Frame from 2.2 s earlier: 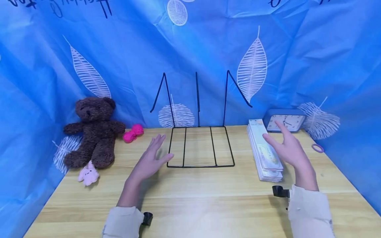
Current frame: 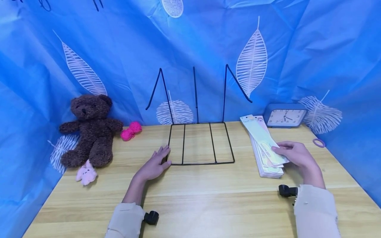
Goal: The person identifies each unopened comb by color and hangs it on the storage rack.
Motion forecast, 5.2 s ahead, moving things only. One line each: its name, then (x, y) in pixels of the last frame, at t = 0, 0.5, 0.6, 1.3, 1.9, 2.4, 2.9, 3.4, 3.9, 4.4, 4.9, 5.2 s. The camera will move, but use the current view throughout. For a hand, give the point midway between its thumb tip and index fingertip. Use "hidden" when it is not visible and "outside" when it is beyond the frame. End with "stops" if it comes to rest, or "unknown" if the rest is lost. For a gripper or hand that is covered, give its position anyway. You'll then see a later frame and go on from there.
packaged pale green comb: (264, 139) (265, 140) (266, 138) (262, 119) (272, 102) (273, 98) (251, 105) (237, 122) (236, 126) (231, 122) (226, 114) (222, 113)
right hand: (276, 147) (280, 144) (282, 143) (287, 131) (299, 119) (307, 118) (291, 123) (275, 131) (273, 132) (266, 128) (259, 123) (252, 123)

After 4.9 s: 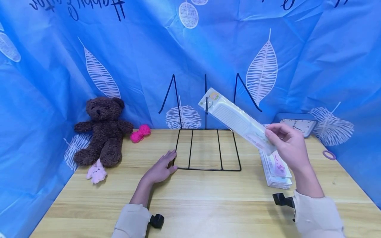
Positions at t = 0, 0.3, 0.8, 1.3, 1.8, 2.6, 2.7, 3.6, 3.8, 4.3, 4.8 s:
packaged pale green comb: (238, 120) (235, 119) (228, 116) (220, 113) (216, 108) (214, 107) (215, 107) (206, 106) stops
right hand: (268, 131) (261, 130) (246, 133) (237, 132) (229, 128) (225, 127) (225, 126) (226, 127) (230, 128) (247, 130) (268, 132)

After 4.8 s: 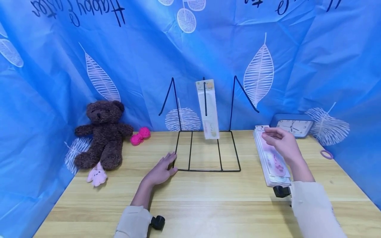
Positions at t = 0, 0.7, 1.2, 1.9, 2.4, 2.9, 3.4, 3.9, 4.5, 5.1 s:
packaged pink comb: (272, 153) (272, 153) (272, 150) (273, 150) (274, 149) (275, 143) (275, 137) (277, 125) (282, 114) (284, 117)
right hand: (265, 132) (280, 141) (279, 148) (281, 150) (282, 149) (284, 142) (286, 135) (293, 128) (298, 121) (298, 125)

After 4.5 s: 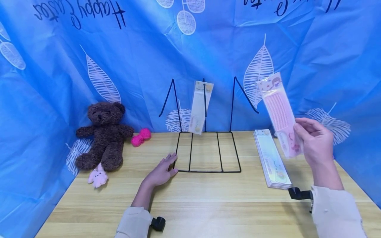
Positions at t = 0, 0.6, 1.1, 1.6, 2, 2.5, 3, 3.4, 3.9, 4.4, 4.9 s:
packaged pink comb: (281, 114) (282, 117) (277, 123) (274, 130) (274, 133) (274, 136) (274, 136) (267, 135) (257, 133) (251, 128) (247, 126)
right hand: (298, 121) (298, 126) (295, 131) (291, 135) (291, 137) (292, 141) (292, 140) (284, 142) (273, 142) (264, 137) (259, 134)

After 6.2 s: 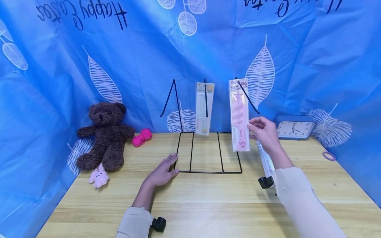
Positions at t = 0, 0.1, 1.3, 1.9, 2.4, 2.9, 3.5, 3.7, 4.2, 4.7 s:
packaged pink comb: (240, 115) (239, 114) (233, 106) stops
packaged pale green comb: (266, 159) (266, 159) (266, 159) (266, 159) (266, 159) (266, 159) (275, 159) (277, 158) (278, 156) (282, 149)
right hand: (250, 122) (249, 122) (255, 125) (270, 137) (277, 142) (278, 147) (279, 152) (282, 152) (284, 148) (285, 138)

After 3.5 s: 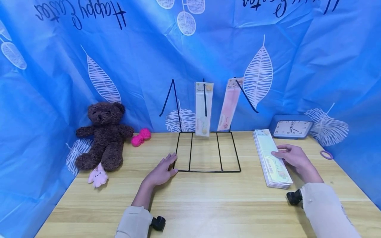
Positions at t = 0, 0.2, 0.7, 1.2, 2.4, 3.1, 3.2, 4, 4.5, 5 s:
packaged pale green comb: (273, 156) (274, 156) (275, 154) (277, 146) (278, 122) (275, 115) (275, 114) (252, 129) (244, 137) (239, 140)
right hand: (277, 151) (280, 151) (282, 147) (283, 138) (291, 120) (290, 116) (289, 116) (264, 128) (254, 136) (250, 137)

